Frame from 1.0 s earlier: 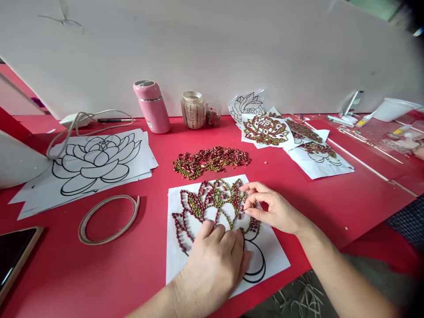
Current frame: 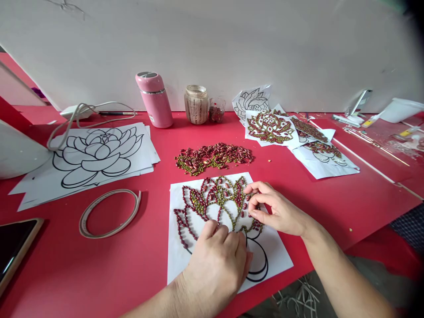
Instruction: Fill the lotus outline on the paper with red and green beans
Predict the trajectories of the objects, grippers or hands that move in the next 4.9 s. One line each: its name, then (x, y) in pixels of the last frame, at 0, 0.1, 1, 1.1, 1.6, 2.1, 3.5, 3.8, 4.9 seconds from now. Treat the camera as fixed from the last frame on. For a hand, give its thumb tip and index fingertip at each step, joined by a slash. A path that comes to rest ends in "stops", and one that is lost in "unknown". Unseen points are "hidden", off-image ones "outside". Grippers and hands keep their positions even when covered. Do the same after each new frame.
dark red bean: hidden hidden hidden hidden hidden hidden hidden (254, 153) (247, 215)
left hand: (249, 251)/(248, 241) (248, 251)/(246, 244) (248, 250)/(244, 249) (249, 253)/(245, 252) (254, 262)/(251, 256) (269, 275)/(256, 253) (269, 294)/(254, 260) (269, 301)/(258, 262) (260, 268)/(250, 255)
right hand: (254, 212)/(254, 217) (255, 213)/(254, 217) (257, 201)/(256, 194) (253, 208)/(253, 197) (251, 212)/(249, 198) (258, 185)/(255, 180) (253, 156)/(255, 159) (255, 152)/(253, 154) (251, 217)/(252, 219)

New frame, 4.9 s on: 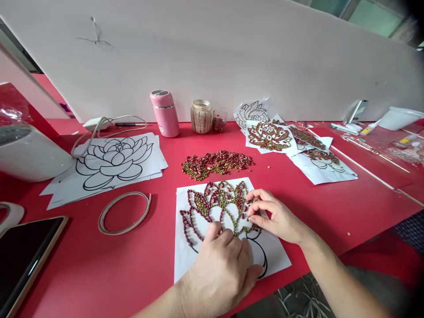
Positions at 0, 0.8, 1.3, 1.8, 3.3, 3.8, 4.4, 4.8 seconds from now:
dark red bean: hidden hidden hidden hidden hidden (241, 164) (248, 157) (241, 204)
left hand: (259, 264)/(250, 253) (256, 257)/(249, 253) (259, 265)/(252, 261) (257, 259)/(254, 252) (270, 267)/(254, 252) (264, 270)/(257, 255) (257, 262)/(253, 249) (255, 257)/(252, 246)
right hand: (251, 218)/(252, 221) (253, 223)/(252, 225) (255, 215)/(249, 197) (250, 219)/(242, 194) (242, 166)/(242, 167) (244, 168)/(242, 169) (252, 158)/(248, 157) (242, 204)/(241, 204)

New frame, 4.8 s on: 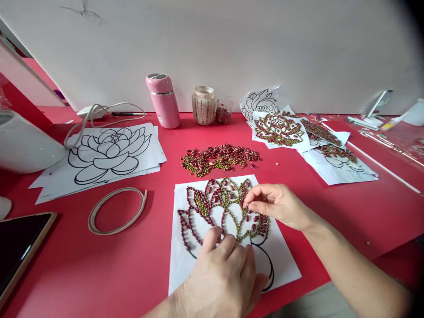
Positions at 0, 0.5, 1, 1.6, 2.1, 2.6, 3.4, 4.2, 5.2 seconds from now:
dark red bean: (246, 207) (243, 223) (242, 229) (244, 228) (243, 228) (243, 228) (242, 230) stops
left hand: (262, 271)/(258, 256) (261, 272)/(256, 256) (260, 273)/(250, 265) (257, 271)/(252, 264) (261, 276)/(255, 262) (262, 276)/(252, 266) (262, 275)/(250, 269) (258, 273)/(250, 268) (278, 283)/(261, 251)
right hand: (248, 207)/(246, 206) (247, 224)/(248, 227) (247, 231)/(247, 231) (251, 217)/(251, 220) (247, 229)/(248, 229) (248, 227)/(249, 230) (245, 232)/(247, 231) (248, 216)/(246, 203) (259, 179)/(246, 177)

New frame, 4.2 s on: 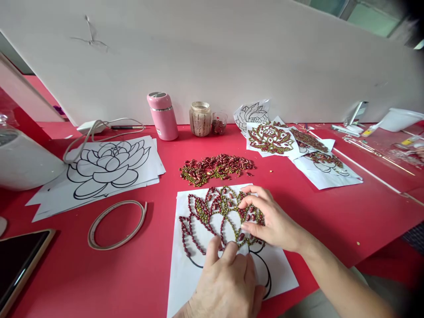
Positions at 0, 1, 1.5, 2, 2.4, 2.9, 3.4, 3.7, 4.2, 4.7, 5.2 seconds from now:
dark red bean: hidden hidden hidden hidden hidden (238, 172) (240, 165) (237, 167) (233, 172) (228, 173) (191, 198)
left hand: (258, 279)/(251, 274) (277, 287)/(260, 256) (212, 242)/(213, 236) (189, 227)/(197, 225) (202, 249)/(212, 243) (225, 281)/(227, 277) (216, 268)/(225, 262) (216, 270)/(226, 265) (211, 258)/(214, 269) (211, 262)/(217, 260) (209, 253)/(207, 259)
right hand: (246, 223)/(243, 210) (255, 187)/(243, 185) (256, 174)/(248, 168) (242, 170)/(240, 170) (240, 172)/(238, 172) (241, 174)/(239, 176) (243, 169)/(240, 167) (240, 170)/(238, 168) (233, 172)/(235, 172) (229, 172)/(230, 170) (193, 198)/(194, 201)

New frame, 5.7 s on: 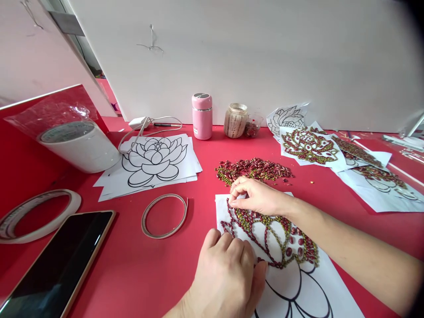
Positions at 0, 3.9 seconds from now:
left hand: (259, 259)/(252, 263) (294, 287)/(292, 312)
right hand: (234, 203)/(233, 208) (262, 182)/(261, 183)

